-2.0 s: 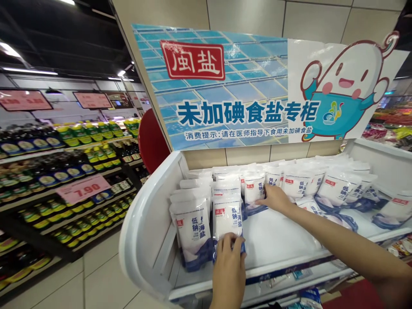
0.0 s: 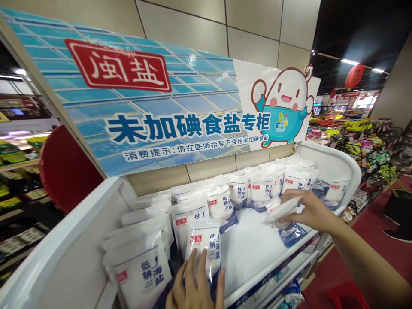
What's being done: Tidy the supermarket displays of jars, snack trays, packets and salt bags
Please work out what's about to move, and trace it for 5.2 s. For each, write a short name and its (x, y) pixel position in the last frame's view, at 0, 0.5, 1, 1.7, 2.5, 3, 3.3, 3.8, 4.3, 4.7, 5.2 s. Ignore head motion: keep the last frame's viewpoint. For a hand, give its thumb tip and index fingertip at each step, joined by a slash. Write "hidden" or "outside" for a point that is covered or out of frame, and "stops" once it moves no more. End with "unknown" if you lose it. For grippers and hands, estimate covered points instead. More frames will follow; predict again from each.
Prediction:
white and blue salt bag: (203, 251) (202, 252) (190, 253) (191, 257) (190, 257) (189, 258) (188, 258) (188, 267) stops
white and blue salt bag: (283, 209) (224, 214) (220, 215) (204, 202) (204, 202) (204, 202) (204, 202) (204, 202) hidden hidden hidden
white and blue salt bag: (261, 191) (261, 191) (261, 191) (257, 191) (253, 169) (229, 225) (237, 233) (226, 225) (223, 224) (225, 219) (225, 220)
right hand: (278, 220)/(281, 215) (232, 212)/(234, 205) (226, 217)/(234, 212) (243, 182)/(243, 175) (263, 155)/(266, 160) (231, 205)/(235, 202) (233, 238)/(249, 200) (226, 233)/(235, 199) (232, 230)/(228, 212) (234, 229)/(242, 220) (240, 221)/(237, 211)

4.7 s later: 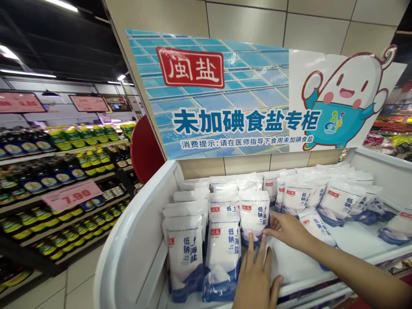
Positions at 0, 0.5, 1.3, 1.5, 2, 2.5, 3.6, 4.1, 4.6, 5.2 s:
white and blue salt bag: (223, 256) (223, 256) (223, 256) (223, 256) (223, 256) (223, 256) (225, 256) (226, 245) (233, 257) (238, 255)
white and blue salt bag: hidden hidden (261, 212) (262, 216) (278, 221) (283, 192) (257, 220) (262, 221) stops
white and blue salt bag: (254, 219) (254, 220) (275, 249) (275, 263) (277, 249) stops
left hand: (278, 277)/(272, 249) (259, 260)/(264, 242) (260, 264)/(263, 245) (274, 267)/(276, 249) (280, 276)/(276, 253) (257, 210)/(255, 215) (239, 237)/(220, 211) (235, 232)/(215, 212) (227, 242)/(201, 222) (231, 250)/(225, 256)
right hand: (264, 231)/(273, 225) (271, 225)/(267, 214) (266, 234)/(264, 224) (270, 233)/(270, 226) (272, 225)/(267, 216) (274, 193)/(268, 189) (261, 230)/(263, 223) (264, 230)/(259, 214) (284, 229)/(274, 210) (274, 298)/(270, 290)

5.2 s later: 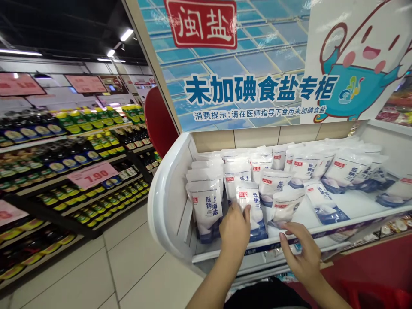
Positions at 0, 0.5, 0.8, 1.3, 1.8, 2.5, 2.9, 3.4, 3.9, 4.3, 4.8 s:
white and blue salt bag: (251, 212) (236, 225) (236, 227) (240, 222) (246, 217) (241, 203) (237, 205) (245, 206) stops
white and blue salt bag: (274, 186) (274, 186) (274, 186) (274, 186) (274, 186) (274, 186) (274, 186) (274, 186) (274, 186) (284, 175) (263, 179)
left hand: (247, 207)/(241, 211) (217, 206)/(226, 205) (222, 210)/(234, 206) (225, 214)/(230, 203) (241, 225)/(241, 222) (238, 214)/(234, 200) (235, 233)/(240, 214) (264, 226)/(265, 213) (272, 219)/(269, 208) (271, 224)/(270, 208) (272, 228)/(276, 221)
right hand: (285, 236)/(283, 228) (252, 276)/(265, 231) (244, 256)/(247, 222) (243, 256)/(250, 234) (253, 240)/(252, 235) (248, 237)/(241, 213) (242, 240)/(233, 214) (285, 221)/(288, 199) (287, 226)/(277, 214) (284, 186)/(284, 177) (265, 184)/(269, 178)

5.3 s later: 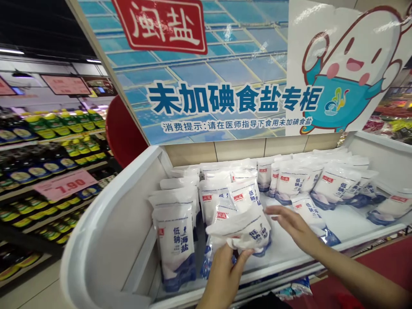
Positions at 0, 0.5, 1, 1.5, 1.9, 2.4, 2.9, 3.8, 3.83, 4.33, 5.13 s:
white and blue salt bag: (220, 225) (220, 225) (220, 225) (216, 233) (214, 236) (213, 234) (215, 241) stops
white and blue salt bag: (243, 233) (265, 240) (281, 235) (251, 228) (252, 231) (250, 230) (248, 229) (248, 233) stops
white and blue salt bag: (314, 219) (314, 219) (314, 219) (314, 219) (314, 219) (314, 219) (314, 219) (314, 219) (314, 219) (314, 217) (314, 210)
left hand: (249, 250)/(248, 243) (257, 258)/(261, 252) (256, 255)/(257, 238) (224, 238)/(219, 214) (223, 243)/(230, 219) (241, 259)/(244, 246) (241, 265)/(246, 247) (321, 229)/(302, 211) (322, 228)/(301, 210) (326, 235)/(298, 202) (314, 215)/(315, 219)
right hand: (273, 225)/(265, 213) (269, 263)/(275, 260) (273, 261)/(271, 246) (258, 264)/(265, 256) (263, 256)/(278, 261) (252, 241)/(255, 217) (246, 260)/(254, 221) (345, 220)/(339, 214) (345, 220)/(340, 215) (339, 219)/(345, 202) (336, 216)/(347, 193)

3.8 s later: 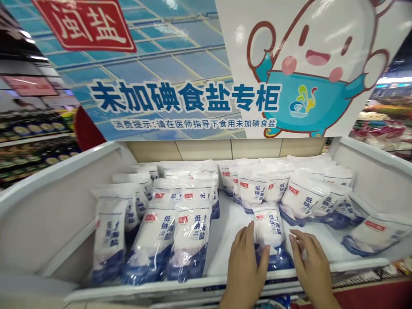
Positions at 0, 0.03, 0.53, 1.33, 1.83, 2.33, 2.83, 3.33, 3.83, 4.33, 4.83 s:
white and blue salt bag: (271, 236) (271, 236) (272, 233) (257, 224) (238, 262) (241, 276) (224, 247) (227, 254) (229, 249) stops
white and blue salt bag: (252, 191) (252, 191) (252, 191) (252, 191) (252, 191) (245, 207) (230, 215) (228, 224) (231, 218) (230, 215) (229, 215)
left hand: (265, 248)/(254, 223) (268, 247)/(253, 222) (272, 256)/(253, 213) (243, 231)/(244, 235) (202, 274)/(211, 272) (202, 276)/(211, 274) (199, 252)/(207, 242) (202, 257)/(206, 251) (205, 249)/(213, 241) stops
right hand: (295, 242)/(292, 234) (294, 243)/(292, 235) (289, 239)/(298, 220) (283, 236)/(302, 210) (256, 185)/(261, 172) (235, 207)/(235, 205) (222, 220)/(231, 229) (238, 209)/(224, 221) (226, 162)/(228, 159) (223, 166)/(224, 162) (234, 177)/(235, 170)

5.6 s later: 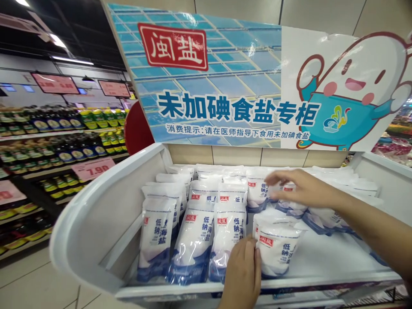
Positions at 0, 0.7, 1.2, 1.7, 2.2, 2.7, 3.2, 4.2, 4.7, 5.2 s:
white and blue salt bag: (277, 249) (268, 220) (261, 206) (258, 207) (258, 207) (261, 210) (261, 210) (261, 210) hidden hidden
white and blue salt bag: (272, 220) (269, 197) (261, 182) (257, 182) (257, 179) (259, 180) (259, 180) hidden hidden hidden
white and blue salt bag: (297, 204) (297, 204) (297, 204) (297, 204) (297, 204) (303, 198) (309, 200) (260, 217) (261, 205) (259, 198)
white and blue salt bag: (323, 218) (323, 218) (323, 218) (323, 218) (323, 218) (323, 218) (323, 218) (330, 214) (281, 240) (266, 228)
left hand: (255, 253)/(260, 244) (248, 255)/(254, 248) (250, 256)/(257, 253) (251, 254)/(258, 251) (252, 253)/(259, 251) (272, 257)/(271, 241) (269, 254)/(270, 236) (255, 244)/(263, 221) (241, 249)/(259, 222) (258, 264)/(271, 238)
right hand: (270, 196)/(266, 184) (266, 238)/(264, 216) (261, 216)/(257, 202) (257, 220)/(264, 197) (263, 235)/(265, 205) (307, 192)/(305, 184) (330, 183)/(331, 187) (323, 222)/(340, 221) (282, 257)/(282, 235) (270, 252)/(271, 219)

